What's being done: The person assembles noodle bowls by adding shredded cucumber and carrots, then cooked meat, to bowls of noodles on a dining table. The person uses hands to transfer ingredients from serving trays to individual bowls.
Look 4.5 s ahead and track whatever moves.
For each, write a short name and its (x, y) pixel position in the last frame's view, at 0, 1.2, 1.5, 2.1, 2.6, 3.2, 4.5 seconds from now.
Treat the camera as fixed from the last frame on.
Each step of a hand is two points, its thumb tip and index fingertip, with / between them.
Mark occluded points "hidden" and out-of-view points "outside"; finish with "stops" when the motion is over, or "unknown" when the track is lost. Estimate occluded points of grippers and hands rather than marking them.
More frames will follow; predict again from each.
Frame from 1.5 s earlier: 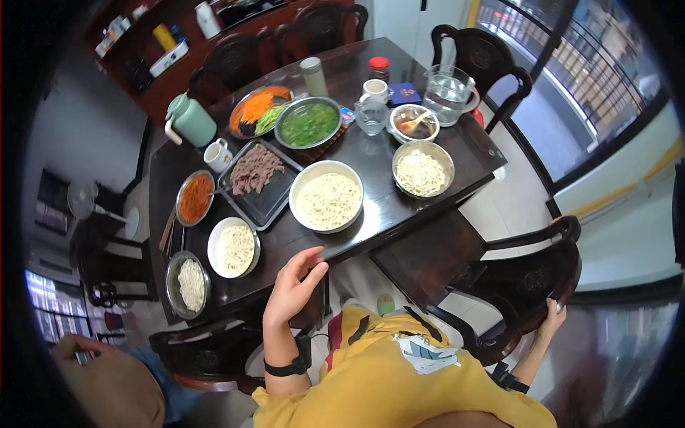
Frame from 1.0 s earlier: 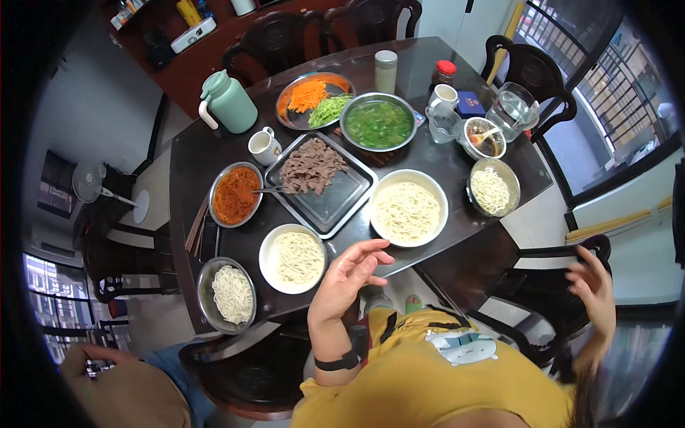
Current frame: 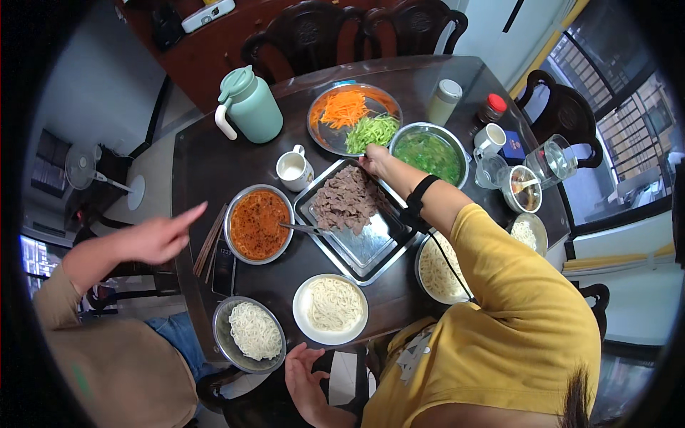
round steel basin: (354, 119) (370, 163) (376, 262) (391, 271) (388, 290) (393, 296) (369, 343)
left hand: (291, 358)/(302, 346) (326, 322)/(327, 297) (330, 313)/(334, 288) (359, 327)/(349, 301) (358, 344)/(355, 328) (374, 346)/(373, 335) (370, 392)/(360, 376)
right hand: (365, 148)/(363, 146) (426, 203)/(420, 201) (427, 292)/(421, 288) (423, 283)/(451, 246) (420, 296)/(426, 269) (437, 297)/(434, 272) (402, 330)/(386, 309)

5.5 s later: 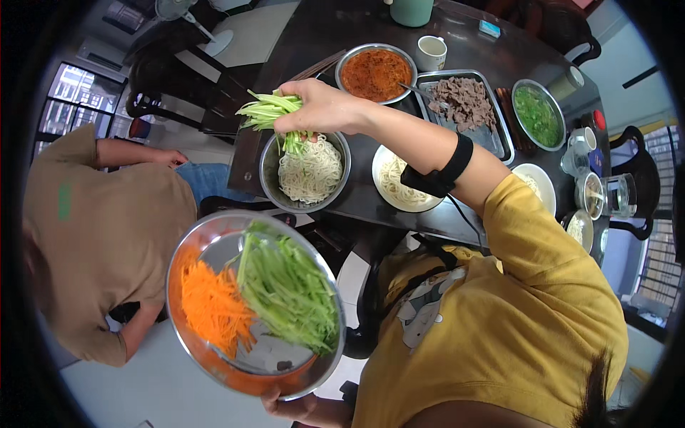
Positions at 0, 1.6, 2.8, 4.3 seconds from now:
round steel basin: (255, 305) (253, 254) (250, 284) (244, 280)
handful of shredded cucumber: (274, 116) (317, 142) stops
pinch of noodle strands: hidden hidden (419, 161) (370, 93)
left hand: (273, 387)/(253, 357) (261, 351)/(248, 325) (274, 365)/(253, 338) (265, 352)/(251, 329)
right hand: (278, 130)/(273, 118) (535, 221)/(535, 212) (430, 159)/(426, 151) unknown

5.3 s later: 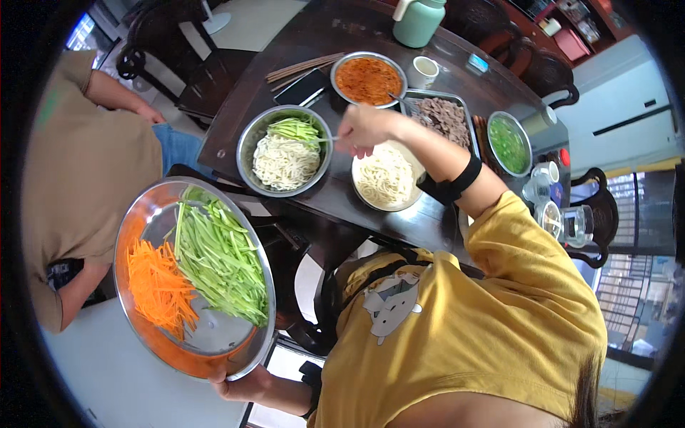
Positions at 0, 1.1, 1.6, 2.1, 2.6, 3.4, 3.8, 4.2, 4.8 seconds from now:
round steel basin: (194, 278) (196, 279) (198, 278) (225, 254) (279, 219) (296, 227) (286, 231) (288, 231) (269, 241)
pinch of noodle strands: (324, 141) (307, 158) hidden hidden hidden hidden hidden hidden hidden
handful of shredded cucumber: hidden hidden hidden hidden (313, 194) (374, 166) (382, 161) (391, 167) (403, 165)
left hand: (215, 367)/(198, 342) (215, 366)/(198, 338) (216, 368)/(195, 338) (247, 345)/(225, 312) (304, 299)/(278, 271) (312, 296)/(290, 273) (305, 303)/(290, 280) (304, 303)/(291, 280) (289, 320)/(277, 296)
right hand: (341, 147)/(349, 150) (283, 155)/(295, 142) (309, 159)/(316, 158) (289, 132)/(285, 113) (319, 229)/(329, 178) (376, 185)/(371, 161) (384, 174)/(388, 159) (401, 165)/(401, 160) (401, 152)/(401, 154)

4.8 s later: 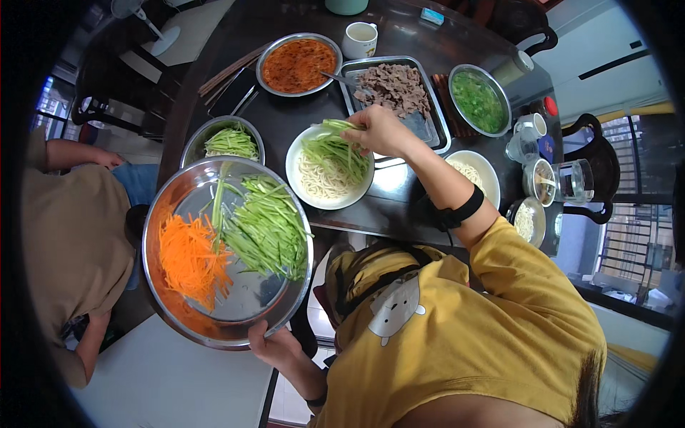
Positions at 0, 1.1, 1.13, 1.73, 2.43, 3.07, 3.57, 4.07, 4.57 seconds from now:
round steel basin: (228, 253) (183, 285) (184, 284) (216, 230) (335, 170) (377, 165) (353, 167) (399, 160) (446, 165)
handful of shredded cucumber: hidden hidden hidden hidden (393, 162) (478, 169) (464, 173) (498, 177) hidden
left hand: (258, 325)/(247, 303) (216, 370)/(197, 348) (216, 370)/(197, 348) (240, 323)/(228, 299) (325, 256)/(320, 233) (361, 243)/(346, 210) (343, 249)/(327, 217) (390, 243)/(370, 205) (419, 232)/(411, 195)
right hand: (341, 134)/(344, 135) (305, 161)/(300, 152) (312, 170)/(306, 159) (327, 155)/(328, 146) (381, 197)/(396, 167) (479, 185)/(471, 162) (472, 193)/(473, 175) (488, 179)/(493, 162) (479, 182)/(504, 145)

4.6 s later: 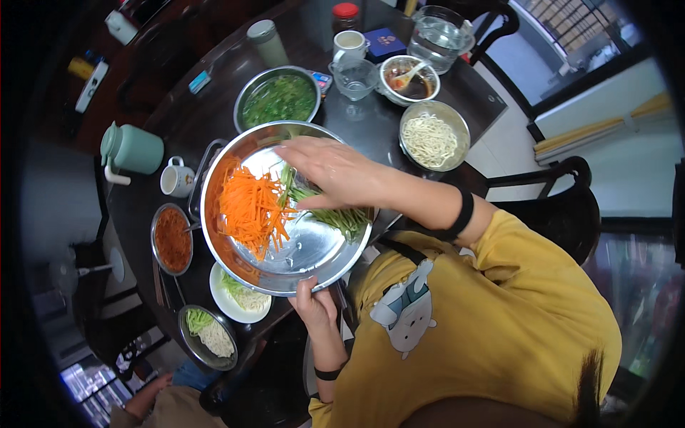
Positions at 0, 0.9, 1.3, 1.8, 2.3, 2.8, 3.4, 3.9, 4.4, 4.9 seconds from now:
round steel basin: (287, 208) (342, 162) (355, 149) (324, 157) (317, 161) (317, 168) (349, 144) (362, 125) (357, 121) (368, 131)
handful of shredded cucumber: (326, 209) (382, 161) (414, 142) (442, 141) stops
left hand: (312, 280)/(290, 254) (344, 236)/(328, 207) (361, 219)/(343, 192) (337, 232)/(319, 207) (320, 234)/(313, 214) (319, 243)/(309, 222) (352, 216)/(339, 192) (355, 197)/(343, 171) (354, 186)/(341, 163) (363, 201)/(349, 175)
right hand: (307, 204)/(290, 152) (378, 181)/(377, 155) (419, 142)/(422, 125) (445, 148)/(450, 129) (446, 124)/(448, 113) (450, 121)/(448, 113) (404, 160)/(400, 158) (413, 175)/(415, 170) (438, 142)/(441, 138) (403, 134)/(410, 122)

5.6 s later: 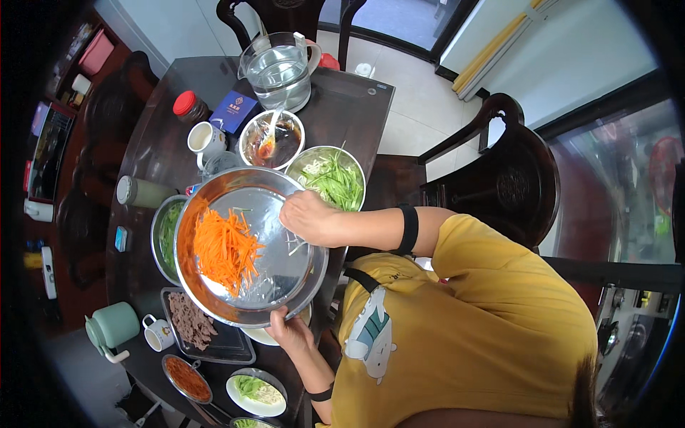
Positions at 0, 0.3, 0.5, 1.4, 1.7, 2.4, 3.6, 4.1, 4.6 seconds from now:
round steel basin: (252, 246) (251, 253) (243, 268) (245, 369) (258, 354) (264, 354) (257, 370) (258, 370) (270, 355)
handful of shredded carrot: hidden hidden hidden hidden (231, 362) (230, 362) (285, 290) (286, 292) hidden
left hand: (281, 309)/(265, 290) (280, 315)/(266, 298) (274, 333)/(263, 317) (296, 410)/(275, 401) (311, 393)/(284, 382) (313, 392)/(291, 381) (305, 411)/(281, 399) (308, 408)/(284, 397) (312, 399)/(286, 384)
right hand: (299, 225)/(301, 222) (316, 197)/(322, 191) (338, 176)/(341, 165) (265, 298)/(255, 289) (233, 367)/(230, 337) (234, 374)/(231, 360) (292, 283)/(290, 273) (284, 275)/(277, 275) (260, 360)/(234, 374)

